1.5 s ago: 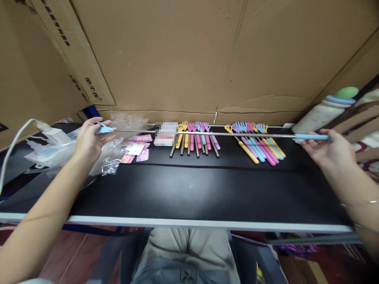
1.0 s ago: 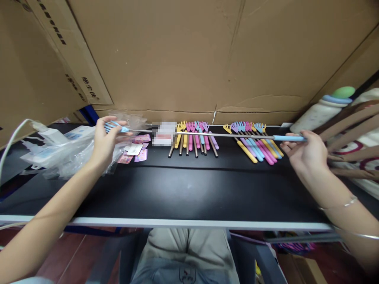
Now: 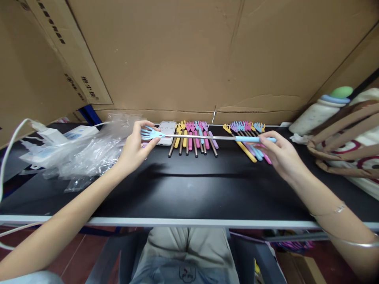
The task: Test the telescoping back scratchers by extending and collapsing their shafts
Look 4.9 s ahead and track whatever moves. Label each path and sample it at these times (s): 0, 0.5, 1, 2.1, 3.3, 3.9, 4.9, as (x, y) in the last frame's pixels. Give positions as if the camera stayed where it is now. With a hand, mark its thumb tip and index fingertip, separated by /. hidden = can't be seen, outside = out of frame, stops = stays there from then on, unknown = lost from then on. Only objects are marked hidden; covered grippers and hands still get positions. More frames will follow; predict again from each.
blue telescoping back scratcher: (207, 138) (212, 148) (213, 150) (211, 150) (219, 161) (214, 166) (209, 158)
left hand: (160, 138)/(154, 127) (162, 149)/(164, 144) (165, 150)/(165, 145) (166, 149)/(167, 145) (178, 164)/(169, 164) (200, 163)/(191, 164) (186, 158)/(181, 156)
right hand: (260, 139)/(262, 141) (256, 151)/(256, 151) (260, 151)/(261, 156) (246, 155)/(247, 161) (224, 161)/(227, 161) (211, 164)/(211, 167) (223, 160)/(221, 158)

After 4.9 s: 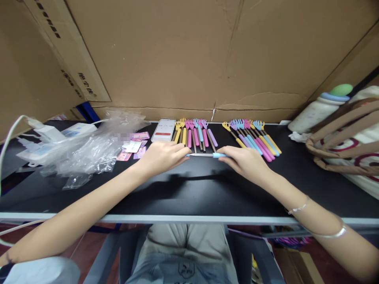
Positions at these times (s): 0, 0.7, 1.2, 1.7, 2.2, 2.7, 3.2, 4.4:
blue telescoping back scratcher: (208, 155) (203, 155) (206, 156) (230, 120) (243, 130) (230, 135) (228, 136) (231, 138)
left hand: (185, 155)/(181, 154) (187, 156)/(183, 150) (185, 152)/(186, 151) (173, 139)/(176, 131) (179, 157)/(182, 156) (178, 157)/(182, 157) (178, 158)/(182, 157) (175, 157)/(181, 158)
right hand: (222, 157)/(220, 156) (208, 156)/(210, 153) (212, 157)/(211, 155) (238, 130)/(235, 133) (240, 128)/(238, 128) (232, 141)/(228, 132) (230, 139)/(230, 136) (216, 137)/(215, 129)

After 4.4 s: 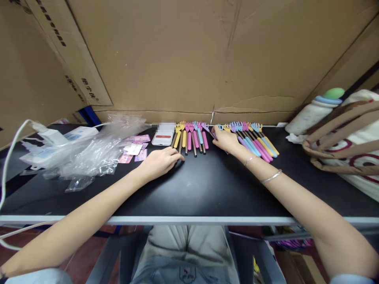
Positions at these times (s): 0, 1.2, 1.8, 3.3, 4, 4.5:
purple telescoping back scratcher: (212, 135) (189, 162) (186, 151) stops
purple handle sleeve: (214, 133) (204, 158) (234, 153) (229, 149) stops
left hand: (175, 159)/(182, 159) (186, 162)/(187, 160) (172, 149)/(175, 148) stops
right hand: (215, 140)/(214, 131) (210, 160)/(201, 155) (236, 157)/(229, 155) (230, 150)/(224, 150) (227, 152)/(226, 149) (227, 148)/(227, 154)

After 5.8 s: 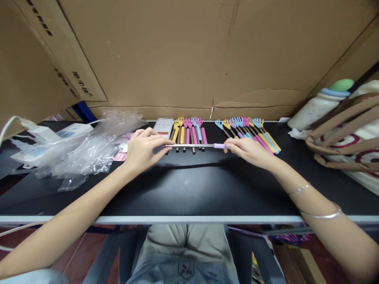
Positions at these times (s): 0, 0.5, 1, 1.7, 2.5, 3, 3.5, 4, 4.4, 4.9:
right hand: (225, 145)/(227, 153) (223, 149)/(227, 147) (224, 146)/(226, 149) (222, 149)/(225, 147) (224, 145)/(225, 150) (225, 146)/(228, 147) (225, 146)/(227, 154) (226, 144)/(229, 147) (229, 140)/(231, 151) (230, 136)/(230, 138)

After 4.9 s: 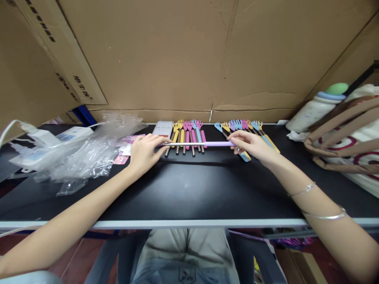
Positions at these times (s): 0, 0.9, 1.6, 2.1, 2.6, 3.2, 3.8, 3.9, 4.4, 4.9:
right hand: (229, 139)/(229, 141) (227, 138)/(228, 140) (226, 140)/(225, 143) (223, 142)/(225, 144) (224, 142)/(224, 144) (226, 140)/(230, 139) (229, 135)/(229, 137) (229, 134)/(230, 136) (232, 136)/(228, 140) (233, 132)/(230, 136)

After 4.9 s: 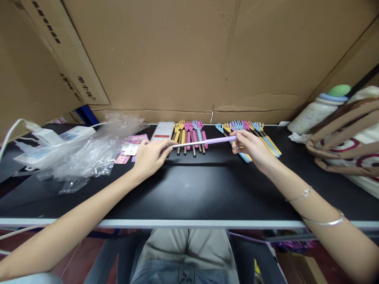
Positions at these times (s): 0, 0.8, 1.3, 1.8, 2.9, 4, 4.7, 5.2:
purple handle sleeve: (221, 140) (222, 141) (220, 140) (220, 145) (220, 150) (220, 146) (222, 149) (221, 150)
right hand: (234, 133)/(231, 137) (237, 134)/(238, 150) (237, 136)/(236, 141) (233, 139)/(238, 154) (232, 147)/(235, 159) (226, 146)/(224, 152) (225, 152)/(224, 150) (224, 151)/(223, 154)

